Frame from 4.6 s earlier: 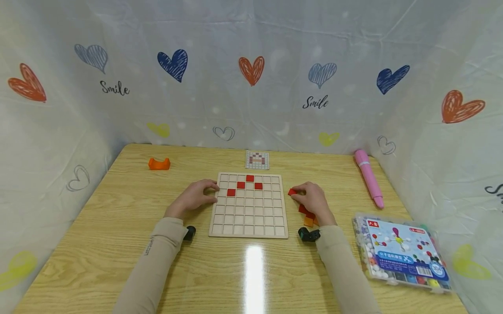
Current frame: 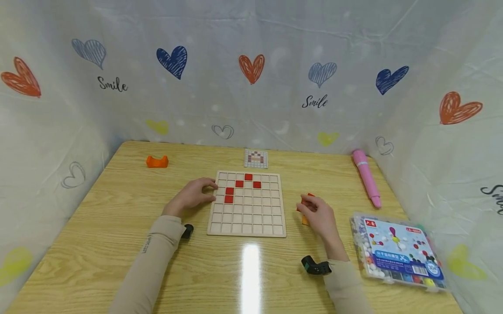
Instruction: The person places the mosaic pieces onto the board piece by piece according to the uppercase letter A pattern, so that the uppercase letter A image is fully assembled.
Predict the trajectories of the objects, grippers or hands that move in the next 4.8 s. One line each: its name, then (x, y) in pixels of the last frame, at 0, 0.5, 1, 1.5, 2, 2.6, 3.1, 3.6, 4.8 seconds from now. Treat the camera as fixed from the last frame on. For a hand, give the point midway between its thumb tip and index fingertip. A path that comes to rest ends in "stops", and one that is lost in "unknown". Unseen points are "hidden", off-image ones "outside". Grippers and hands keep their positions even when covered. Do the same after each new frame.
red square mosaic tile: (310, 195) (310, 195) (310, 195) (311, 198) (316, 195) (320, 194) (319, 194) (312, 187) (272, 184)
right hand: (298, 201) (315, 194) (313, 195) (312, 195) (317, 194) (319, 193) (319, 194) (310, 188) (270, 186)

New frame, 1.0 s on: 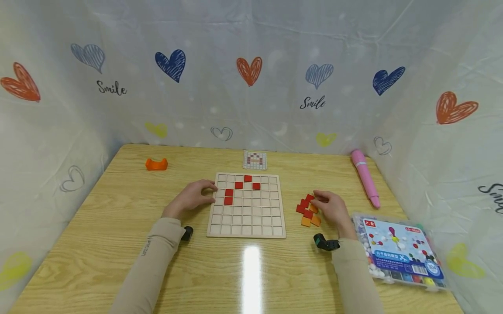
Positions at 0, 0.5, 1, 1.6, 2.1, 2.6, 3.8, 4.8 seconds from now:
red square mosaic tile: (310, 199) (310, 198) (315, 195) (319, 195) (318, 195) (310, 188) (271, 185) (228, 209)
right hand: (312, 196) (311, 196) (316, 195) (318, 194) (318, 194) (309, 188) (269, 187) (227, 210)

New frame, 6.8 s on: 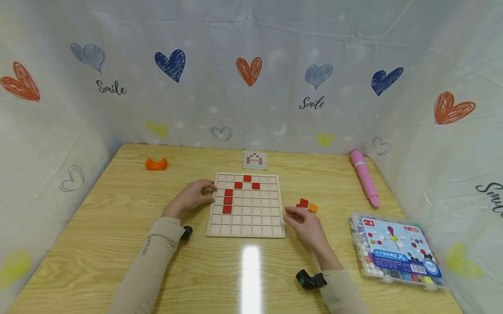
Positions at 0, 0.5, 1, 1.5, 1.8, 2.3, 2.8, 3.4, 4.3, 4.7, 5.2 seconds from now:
red square mosaic tile: (308, 213) (308, 212) (309, 211) (304, 213) (304, 214) (304, 216) (304, 214) (287, 191) (265, 194) stops
right hand: (283, 214) (300, 213) (312, 211) (307, 216) (306, 214) (302, 217) (302, 214) (285, 193) (264, 193) (262, 194) (269, 191)

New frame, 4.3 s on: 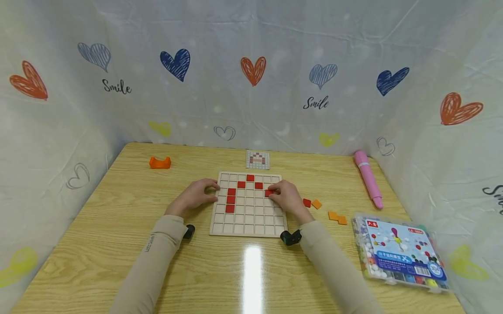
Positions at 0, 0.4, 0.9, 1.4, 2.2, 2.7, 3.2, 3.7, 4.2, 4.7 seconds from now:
right hand: (267, 193) (265, 193) (272, 191) (303, 205) (304, 211) (300, 211) stops

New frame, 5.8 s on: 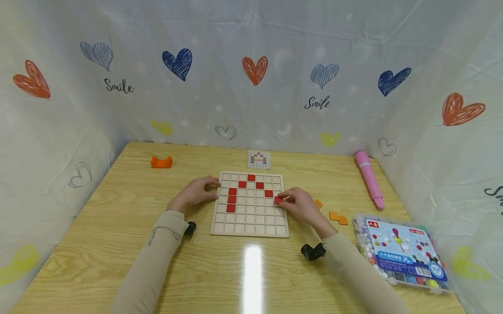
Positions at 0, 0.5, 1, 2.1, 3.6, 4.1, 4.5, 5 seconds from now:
right hand: (277, 201) (271, 201) (269, 202) (288, 202) (306, 204) (301, 206) stops

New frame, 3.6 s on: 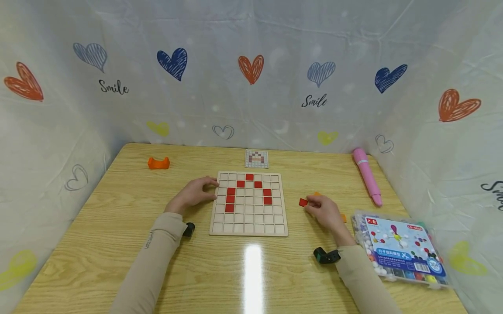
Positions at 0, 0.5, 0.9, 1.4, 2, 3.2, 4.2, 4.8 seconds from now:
red square mosaic tile: (303, 202) (301, 204) (299, 205) (299, 205) (291, 197) (268, 209) stops
right hand: (304, 203) (299, 204) (299, 205) (297, 205) (288, 198) (268, 209) (274, 203) (311, 196)

